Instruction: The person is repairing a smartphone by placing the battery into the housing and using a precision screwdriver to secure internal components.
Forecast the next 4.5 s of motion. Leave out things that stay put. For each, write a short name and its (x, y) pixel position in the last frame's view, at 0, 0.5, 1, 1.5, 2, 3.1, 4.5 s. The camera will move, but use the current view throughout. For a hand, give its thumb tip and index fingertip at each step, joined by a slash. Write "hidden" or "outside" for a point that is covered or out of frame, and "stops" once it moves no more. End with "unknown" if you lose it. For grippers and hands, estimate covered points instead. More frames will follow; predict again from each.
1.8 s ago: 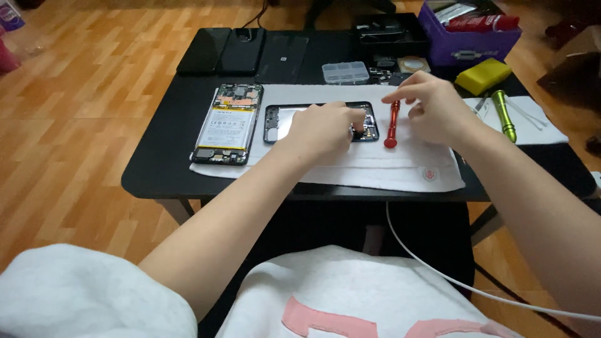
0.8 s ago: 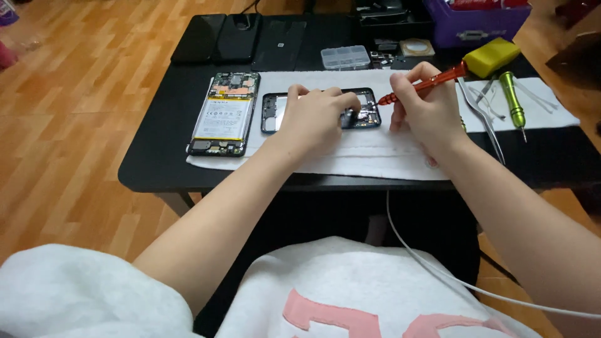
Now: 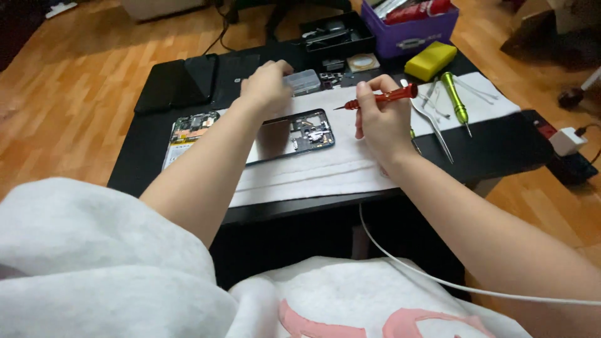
red precision screwdriver: (377, 100) (374, 98) (373, 98) stops
left hand: (281, 89)/(292, 72) (279, 84)/(290, 86) (276, 83)/(295, 88) (270, 82)/(296, 87) (291, 88)/(298, 83) (290, 93)/(296, 78) (287, 94)/(297, 86)
right hand: (361, 83)/(360, 100) (356, 81)/(357, 100) (353, 84)/(354, 101) (351, 85)/(350, 100) (346, 89)/(348, 105) (345, 90)/(348, 106) (349, 88)/(350, 104)

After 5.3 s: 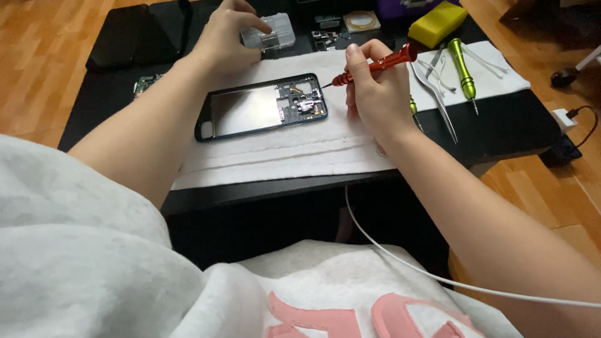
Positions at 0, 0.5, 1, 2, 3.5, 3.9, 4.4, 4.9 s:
red precision screwdriver: (372, 69) (371, 69) (371, 68) (370, 69) (359, 60) (358, 47) (361, 24) (342, 14)
small clear plastic screw box: (269, 35) (274, 37) (278, 35) (281, 36) (267, 37) stops
left hand: (256, 52)/(269, 31) (260, 52)/(271, 46) (265, 47)/(273, 45) (271, 44)/(272, 40) (286, 54)/(277, 49) (286, 45)/(279, 39) (287, 49)/(280, 43) (299, 69)/(297, 57)
right hand: (350, 45)/(350, 72) (348, 48)/(348, 72) (350, 47)/(350, 72) (348, 49)/(348, 73) (325, 53)/(329, 51) (322, 45)/(325, 39) (325, 32)/(321, 22) (310, 19)/(314, 31)

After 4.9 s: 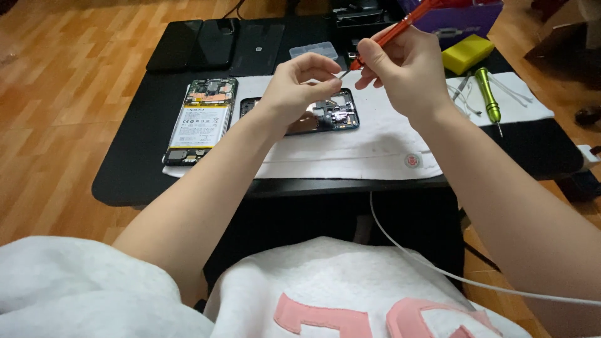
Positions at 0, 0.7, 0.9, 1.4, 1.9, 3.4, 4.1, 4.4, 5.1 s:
red precision screwdriver: (387, 38) (385, 55) (382, 56) (373, 62) (369, 64) (348, 56) stops
left hand: (341, 83)/(340, 73) (321, 112)/(349, 89) (323, 110)/(349, 90) (331, 115)/(348, 91) (330, 115)/(349, 93) (349, 107)/(346, 114) (350, 107)/(346, 113) stops
right hand: (358, 41)/(359, 52) (358, 69)/(367, 75) (357, 70)/(366, 77) (352, 81)/(360, 85) (346, 85)/(355, 89) (351, 78)/(347, 9) (332, 80)/(347, 6) (355, 76)/(344, 12) (349, 82)/(351, 12)

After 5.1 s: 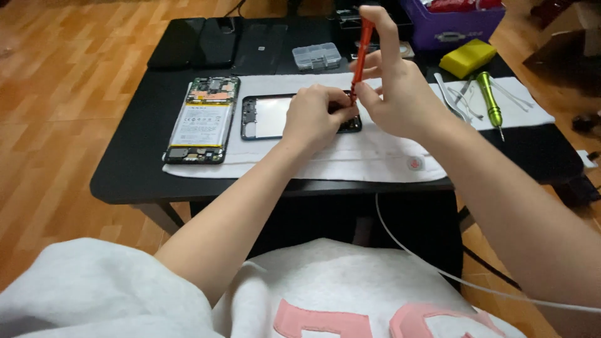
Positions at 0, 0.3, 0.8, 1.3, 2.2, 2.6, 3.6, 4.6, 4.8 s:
red precision screwdriver: (361, 60) (360, 57) (361, 58) (367, 57) (366, 62) (399, 51) (347, 95) (387, 47) (372, 48)
opened phone body with white and yellow battery: (202, 120) (202, 120) (202, 120) (202, 120) (202, 120) (202, 120) (201, 94) (275, 59) (277, 60)
left hand: (356, 111)/(355, 113) (355, 110)/(353, 115) (354, 107)/(357, 114) (339, 109)/(348, 103) (342, 108)/(343, 100) (218, 83)/(186, 61) (205, 94)/(187, 71) (275, 42)/(257, 41) (278, 44)/(263, 45)
right hand: (356, 84)/(362, 15) (349, 83)/(361, 8) (348, 80)/(363, 8) (353, 79)/(372, 12) (350, 76)/(379, 10) (375, 58)/(435, 2) (334, 99)/(338, 87) (373, 40)/(384, 42) (347, 51)/(373, 39)

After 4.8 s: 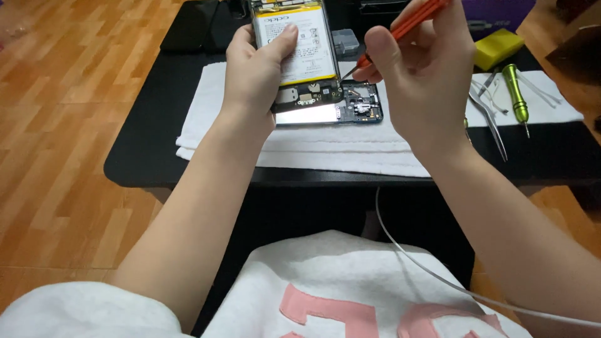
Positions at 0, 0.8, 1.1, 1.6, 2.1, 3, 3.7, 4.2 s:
red precision screwdriver: (398, 34) (375, 43) (312, 44) (251, 82) (234, 72) (239, 78) stops
opened phone body with white and yellow battery: (295, 46) (294, 62) (249, 75) (221, 103) (224, 105) (214, 109) stops
left hand: (295, 29)/(280, 31) (293, 50)/(285, 49) (247, 67)/(244, 61) (221, 97)/(200, 88) (227, 97)/(199, 81) (223, 136)/(197, 76) (227, 136)/(204, 78) (228, 136)/(204, 77)
right hand: (371, 36)/(399, 25) (341, 65)/(357, 70) (285, 80)/(295, 86) (240, 117)/(239, 119) (211, 95)/(248, 107) (225, 111)/(242, 110) (214, 100)/(247, 115) (200, 95)/(233, 125)

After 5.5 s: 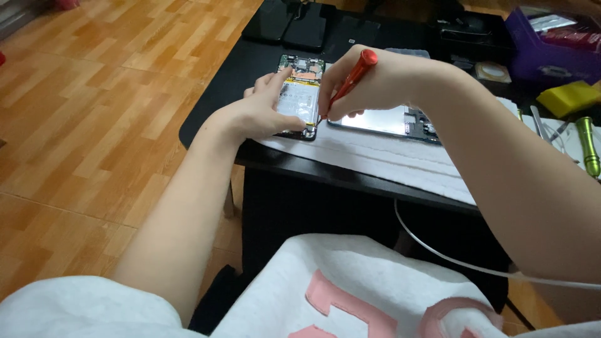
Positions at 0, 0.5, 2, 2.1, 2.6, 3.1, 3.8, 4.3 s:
red precision screwdriver: (347, 84) (351, 82) (341, 73) (339, 72) (339, 73) (352, 84) (363, 91) (375, 106)
right hand: (332, 117)/(323, 120) (322, 104)/(334, 112) (320, 94)/(322, 98) (318, 99)/(323, 103) (308, 88)/(316, 105) (335, 117)/(323, 118) (327, 112)/(331, 117) (339, 114)/(342, 116)

